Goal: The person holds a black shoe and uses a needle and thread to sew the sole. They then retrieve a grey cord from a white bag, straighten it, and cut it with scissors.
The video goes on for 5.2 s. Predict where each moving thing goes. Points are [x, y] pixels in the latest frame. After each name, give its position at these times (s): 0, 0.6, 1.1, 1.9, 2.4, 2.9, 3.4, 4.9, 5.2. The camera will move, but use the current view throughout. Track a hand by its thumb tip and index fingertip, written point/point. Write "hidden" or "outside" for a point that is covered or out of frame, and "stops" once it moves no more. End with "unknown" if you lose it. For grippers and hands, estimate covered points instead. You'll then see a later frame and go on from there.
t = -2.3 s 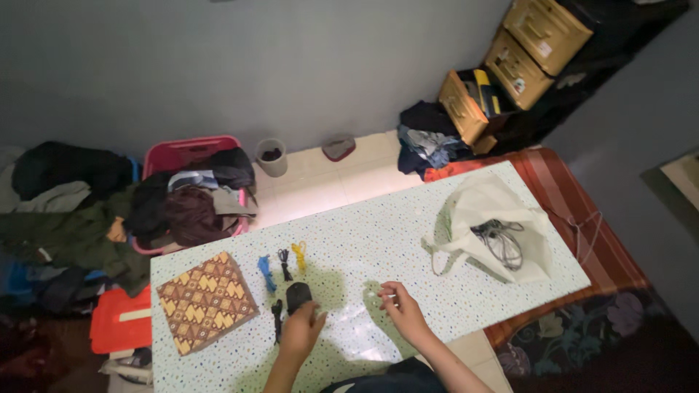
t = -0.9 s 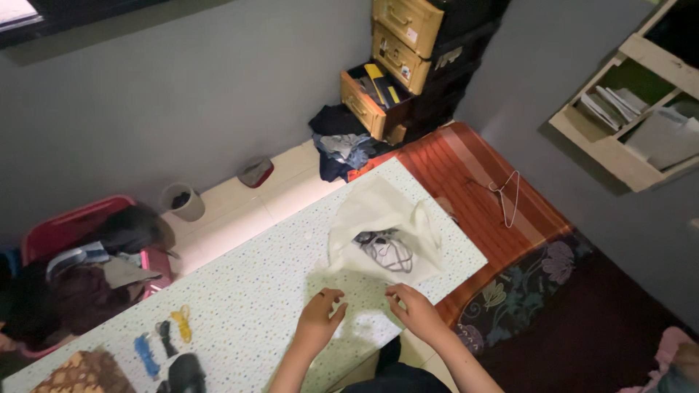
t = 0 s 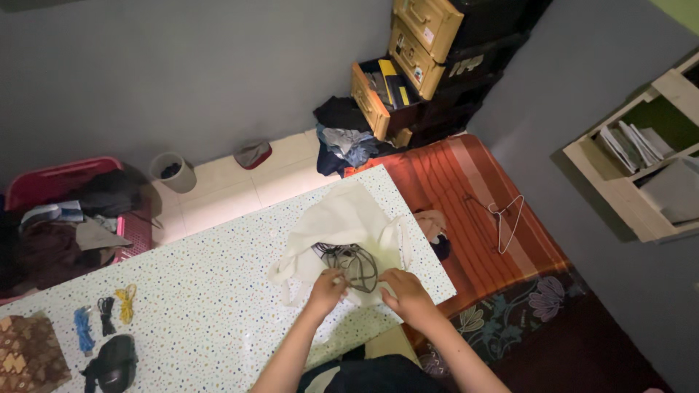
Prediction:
grey cable: [359, 269] [377, 271] [417, 257] [395, 222] [444, 217] [458, 220] [484, 200] [514, 220] [439, 224]
thin black cable: [330, 253] [330, 253] [330, 253] [330, 253] [330, 253] [426, 254] [431, 245] [461, 243] [461, 243]
thin white cable: hidden hidden hidden hidden hidden hidden hidden [423, 236] [400, 236]
left hand: [345, 280]/[345, 275] [366, 284]/[368, 278] [377, 266]/[384, 264] [221, 240]/[238, 247] [354, 243]/[356, 240] [370, 240]/[384, 250] [353, 231]/[371, 246] [403, 245]/[405, 232] [387, 239]/[387, 231]
right hand: [381, 292]/[380, 279] [378, 303]/[388, 258] [377, 286]/[376, 262] [469, 229]/[460, 235] [427, 258]/[419, 263] [403, 280]/[412, 272] [401, 259]/[400, 257] [442, 241]/[434, 234] [420, 237]/[411, 238]

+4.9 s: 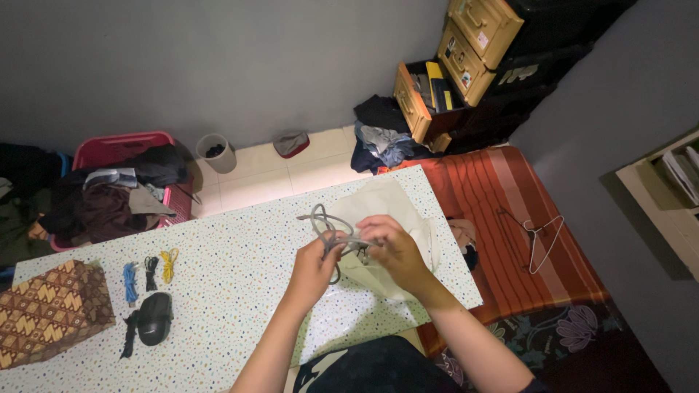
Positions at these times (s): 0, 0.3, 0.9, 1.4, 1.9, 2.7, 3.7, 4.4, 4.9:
grey cable: [331, 236] [315, 232] [279, 229] [312, 238] [264, 238] [240, 245] [290, 240] [323, 229] [304, 222]
thin white cable: [356, 240] [352, 237] [350, 235] [349, 244] [400, 218] [376, 267] hidden hidden hidden
left hand: [339, 248]/[343, 235] [324, 240]/[326, 232] [289, 233]/[292, 226] [317, 247]/[322, 238] [257, 245]/[260, 237] [239, 246]/[240, 242] [286, 243]/[291, 233] [245, 280]/[257, 279] [197, 272]/[199, 265]
right hand: [369, 247]/[363, 239] [372, 240]/[365, 241] [374, 239]/[371, 235] [358, 246]/[354, 245] [424, 215]/[410, 220] [382, 276]/[380, 275] [345, 247]/[343, 243] [443, 220]/[428, 227] [443, 216]/[435, 227]

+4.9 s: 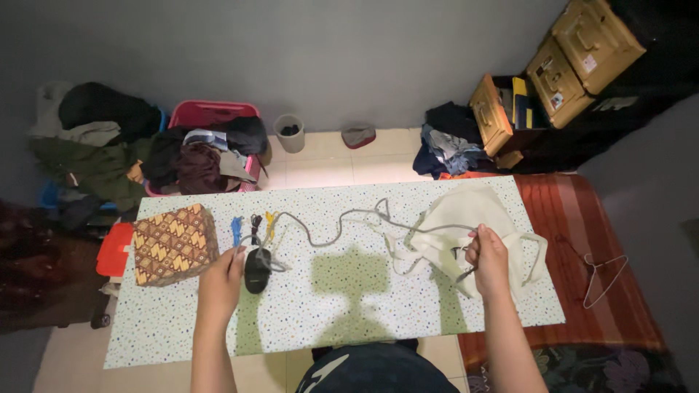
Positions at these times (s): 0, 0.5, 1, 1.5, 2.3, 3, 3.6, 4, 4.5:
grey cable: [347, 218] [330, 249] [320, 235] [337, 272] [329, 276] [306, 261] [300, 244] [300, 253] [308, 279]
left hand: [241, 255]/[242, 249] [241, 246]/[243, 241] [274, 253]/[287, 247] [317, 275]/[322, 279] [294, 284]/[294, 277] [264, 279]/[264, 270] [180, 266]/[174, 260] [185, 272]/[171, 275] [194, 299]/[177, 296]
right hand: [484, 226]/[473, 237] [427, 255]/[420, 266] [371, 256]/[363, 266] [324, 299]/[328, 298] [338, 279]/[347, 279] [377, 262]/[381, 251] [427, 231]/[424, 243] [430, 240]/[433, 244] [434, 270]/[440, 266]

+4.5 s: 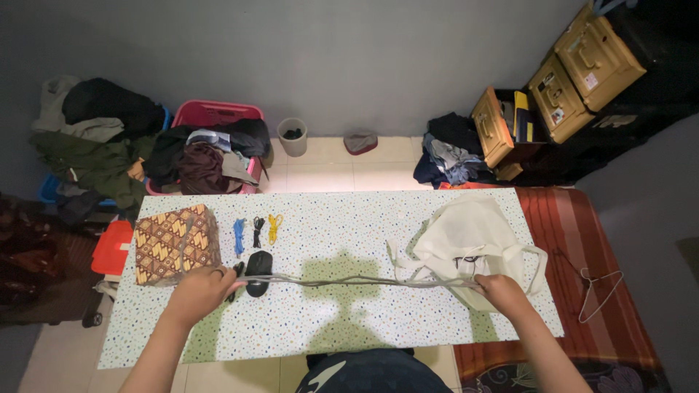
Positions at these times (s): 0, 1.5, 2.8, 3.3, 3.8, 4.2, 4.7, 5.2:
grey cable: [349, 281] [356, 252] [360, 253] [364, 259] [384, 271] [385, 280] [385, 276] [384, 274]
left hand: [242, 286]/[226, 281] [328, 265]/[341, 262] [379, 276]/[379, 254] [363, 266]/[372, 255] [386, 291]/[403, 278] [392, 292]/[401, 278] [392, 286]/[398, 270] [389, 288]/[394, 266]
right hand: [470, 288]/[477, 285] [361, 291]/[364, 306] [406, 268]/[396, 272] [447, 243]/[434, 249] [445, 242]/[432, 229] [459, 240]/[432, 240] [443, 250]/[425, 241] [457, 238]/[420, 236]

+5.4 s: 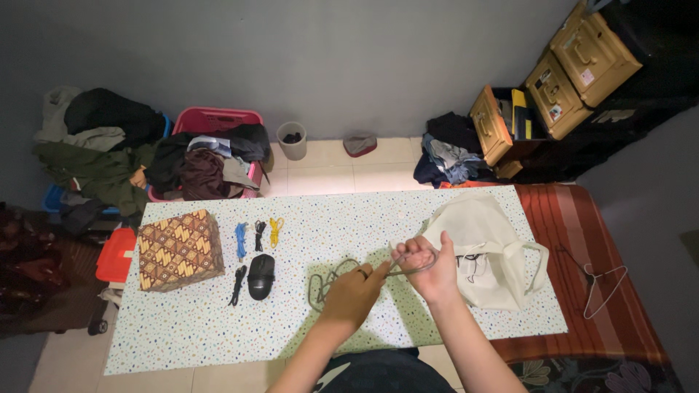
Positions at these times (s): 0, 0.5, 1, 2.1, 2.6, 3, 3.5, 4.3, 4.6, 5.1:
grey cable: [380, 273] [377, 278] [382, 282] [391, 282] [385, 281] [385, 284] [381, 274] [355, 306] [350, 301] [364, 298]
left hand: [377, 285]/[388, 265] [386, 289]/[389, 266] [388, 295]/[389, 281] [393, 291]/[389, 289] [385, 292]/[384, 278] [383, 293]/[373, 290] [370, 285]/[360, 284] [375, 291]/[365, 286] [367, 279]/[369, 269] [355, 250]/[368, 254]
right hand: [443, 230]/[426, 249] [453, 224]/[444, 259] [463, 226]/[445, 256] [461, 227]/[443, 253] [446, 230]/[444, 262] [436, 233]/[439, 264] [430, 241]/[417, 255] [373, 294]/[382, 289] [376, 278]/[378, 280] [374, 267]/[369, 272]

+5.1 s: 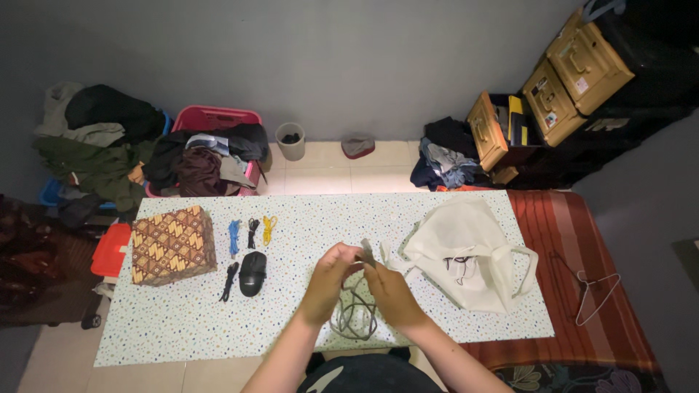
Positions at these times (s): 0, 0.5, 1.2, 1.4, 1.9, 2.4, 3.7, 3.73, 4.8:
grey cable: [356, 299] [361, 273] [373, 279] [375, 293] [365, 280] [359, 281] [351, 289] [351, 289] [358, 289]
left hand: [349, 250]/[362, 255] [341, 236]/[358, 252] [310, 232]/[329, 269] [310, 232]/[326, 269] [316, 231]/[354, 245] [330, 244]/[367, 255] [317, 230]/[340, 266] [317, 231]/[339, 267] [306, 231]/[320, 269]
right hand: [367, 268]/[362, 273] [353, 282]/[359, 286] [353, 289]/[352, 284] [354, 292]/[358, 289] [360, 287]/[367, 305] [358, 295]/[373, 316] [356, 288]/[370, 310] [356, 289]/[370, 310] [353, 299]/[369, 311]

